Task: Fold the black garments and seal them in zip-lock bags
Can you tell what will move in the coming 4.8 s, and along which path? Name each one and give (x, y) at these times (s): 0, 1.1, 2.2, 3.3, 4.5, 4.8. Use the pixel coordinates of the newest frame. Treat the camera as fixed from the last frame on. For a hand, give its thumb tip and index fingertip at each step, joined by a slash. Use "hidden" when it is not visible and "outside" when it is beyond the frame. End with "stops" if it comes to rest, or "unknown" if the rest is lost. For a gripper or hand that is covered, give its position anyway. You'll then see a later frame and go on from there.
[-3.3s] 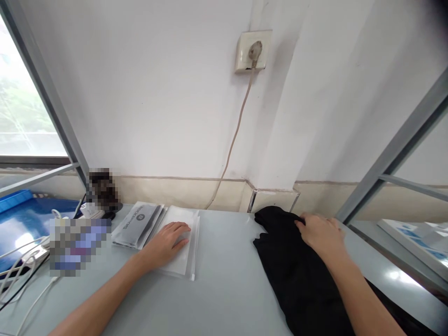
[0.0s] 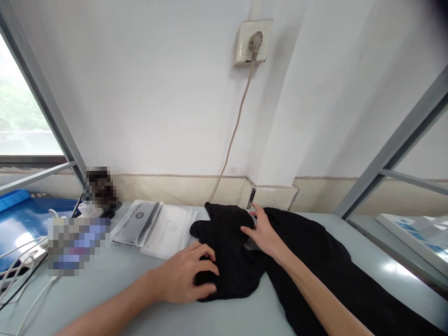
black fabric garment: (227, 254) (229, 261) (228, 278) (227, 291) (224, 276) (227, 299)
left hand: (210, 289)/(219, 279) (208, 272)/(209, 280) (212, 268)/(218, 265) (214, 264)/(218, 258) (200, 236)/(211, 228) (194, 231)/(203, 257)
right hand: (242, 224)/(250, 204) (238, 253)/(247, 261) (241, 230)/(243, 229) (237, 266)/(235, 270) (245, 217)/(241, 215) (269, 284)/(238, 280)

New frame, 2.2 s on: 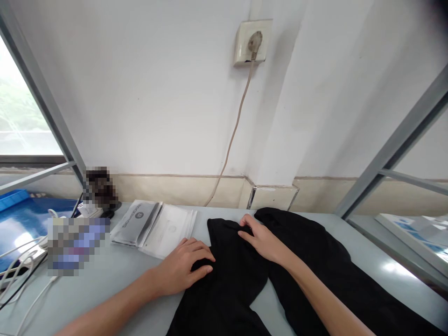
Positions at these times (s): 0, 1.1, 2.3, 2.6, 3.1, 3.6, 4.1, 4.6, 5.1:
black fabric garment: (227, 278) (227, 291) (223, 275) (226, 299) (231, 277) (220, 251) (218, 241) (224, 263) (224, 265)
left hand: (212, 268)/(218, 264) (214, 264)/(218, 258) (200, 236)/(211, 228) (193, 231)/(202, 256) (210, 254)/(209, 262) (217, 286)/(218, 252) (202, 260)/(213, 256) (202, 234)/(199, 231) (201, 238)/(198, 234)
right hand: (240, 230)/(243, 229) (236, 266)/(234, 270) (244, 217)/(240, 215) (268, 284)/(237, 279) (233, 242)/(227, 228) (231, 262)/(222, 237) (235, 247)/(236, 255) (229, 239)/(229, 243) (233, 243)/(227, 242)

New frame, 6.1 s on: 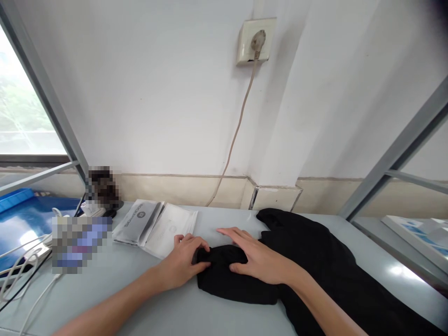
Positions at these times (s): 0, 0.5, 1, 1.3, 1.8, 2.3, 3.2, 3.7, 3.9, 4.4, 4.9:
black fabric garment: (232, 278) (227, 256) (228, 282) (231, 259) (230, 275) (231, 275) (229, 278) (234, 284) (236, 289) (230, 293) (232, 289)
frosted ROCKBROS zip-lock bag: (170, 231) (170, 231) (170, 231) (170, 231) (176, 233) (179, 233) (195, 237) (200, 238) (204, 238) (212, 239) (207, 239)
left hand: (206, 263)/(208, 255) (208, 246)/(202, 223) (214, 253)/(215, 243) (192, 234)/(188, 229) (191, 237)/(193, 239) (194, 238)/(189, 246) (200, 234)/(192, 242) (207, 253)/(204, 260) (211, 262)/(212, 268) (209, 260)/(224, 260) (197, 225)/(201, 225)
right hand: (233, 270)/(218, 234) (228, 239)/(234, 245) (220, 260)/(217, 257) (227, 232)/(225, 233) (223, 243)/(222, 243) (223, 241)/(222, 242) (219, 251)/(210, 240) (221, 235)/(220, 246) (217, 240)/(220, 249) (216, 246)/(210, 240) (218, 241)/(213, 234)

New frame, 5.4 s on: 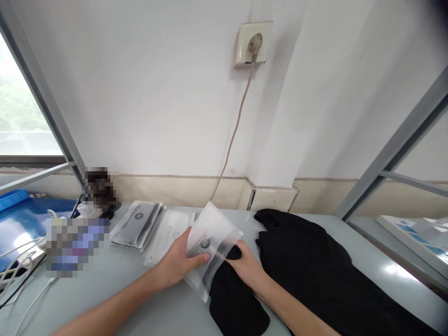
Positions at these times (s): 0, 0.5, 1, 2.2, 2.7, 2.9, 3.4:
black fabric garment: (234, 294) (229, 288) (225, 278) (206, 223) (228, 226) (230, 229) (228, 241)
frosted ROCKBROS zip-lock bag: (210, 249) (204, 245) (200, 240) (174, 216) (192, 233) (196, 238) (197, 245)
left hand: (211, 254)/(208, 233) (205, 243)/(207, 232) (204, 241)/(203, 232) (186, 223)/(182, 213) (201, 235)/(201, 225) (204, 241)/(205, 231) (198, 229)/(194, 239)
right hand: (213, 252)/(216, 245) (214, 251)/(205, 252) (218, 243)/(211, 232) (214, 246)/(204, 247) (229, 229)/(226, 221) (230, 229)/(228, 218) (226, 236)/(230, 222)

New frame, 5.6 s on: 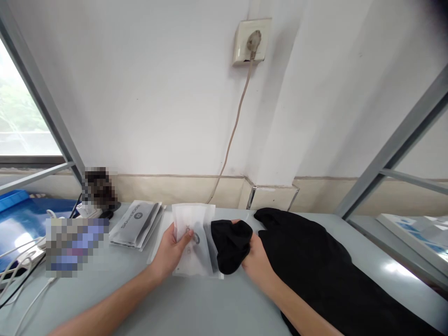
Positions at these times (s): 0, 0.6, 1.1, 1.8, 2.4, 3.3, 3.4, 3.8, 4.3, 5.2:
black fabric garment: (228, 245) (226, 247) (224, 257) (219, 245) (217, 246) (219, 257) (215, 255) (206, 246) (208, 252) (204, 250)
frosted ROCKBROS zip-lock bag: (194, 240) (193, 241) (191, 242) (197, 250) (197, 246) (207, 257) (205, 254) (200, 247) (204, 254) (203, 250)
left hand: (196, 229)/(192, 232) (196, 229)/(192, 228) (194, 228)/(191, 226) (203, 238)/(198, 231) (203, 237)/(197, 228) (211, 254)/(208, 236) (210, 250)/(209, 240) (203, 238)/(203, 235) (188, 223)/(198, 233) (204, 240)/(202, 235)
right hand: (229, 245)/(227, 235) (232, 242)/(230, 239) (224, 252)/(223, 247) (214, 248)/(218, 235) (221, 230)/(222, 236) (218, 237)/(216, 231) (220, 235)/(216, 226) (218, 241)/(216, 234) (217, 243)/(217, 242) (215, 248)/(206, 236)

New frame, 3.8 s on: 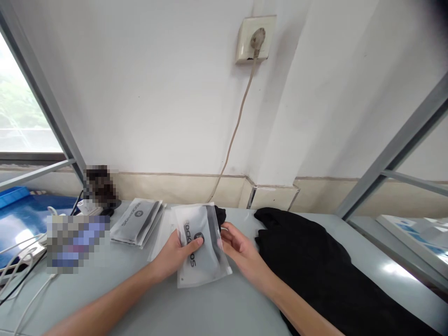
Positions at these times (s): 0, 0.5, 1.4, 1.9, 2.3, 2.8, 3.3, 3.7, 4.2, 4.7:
black fabric garment: (206, 245) (208, 251) (205, 249) (202, 244) (202, 235) (211, 249) (219, 274) (215, 255) (214, 292) (211, 309)
frosted ROCKBROS zip-lock bag: (201, 245) (205, 252) (204, 249) (200, 244) (200, 234) (209, 248) (219, 270) (215, 252) (213, 287) (211, 305)
left hand: (203, 236)/(203, 233) (189, 222)/(198, 232) (205, 238)/(202, 234) (200, 233)/(202, 232) (193, 227)/(201, 224) (192, 226)/(188, 210) (204, 243)/(200, 242) (191, 225)/(190, 229) (200, 236)/(192, 250) (212, 258)/(203, 268)
right hand: (219, 240)/(217, 233) (218, 241)/(217, 240) (215, 246)/(206, 234) (221, 237)/(213, 233) (220, 233)/(224, 225) (225, 230)/(237, 243) (223, 235)/(243, 245) (229, 224)/(230, 227) (217, 242)/(226, 252) (211, 254)/(218, 262)

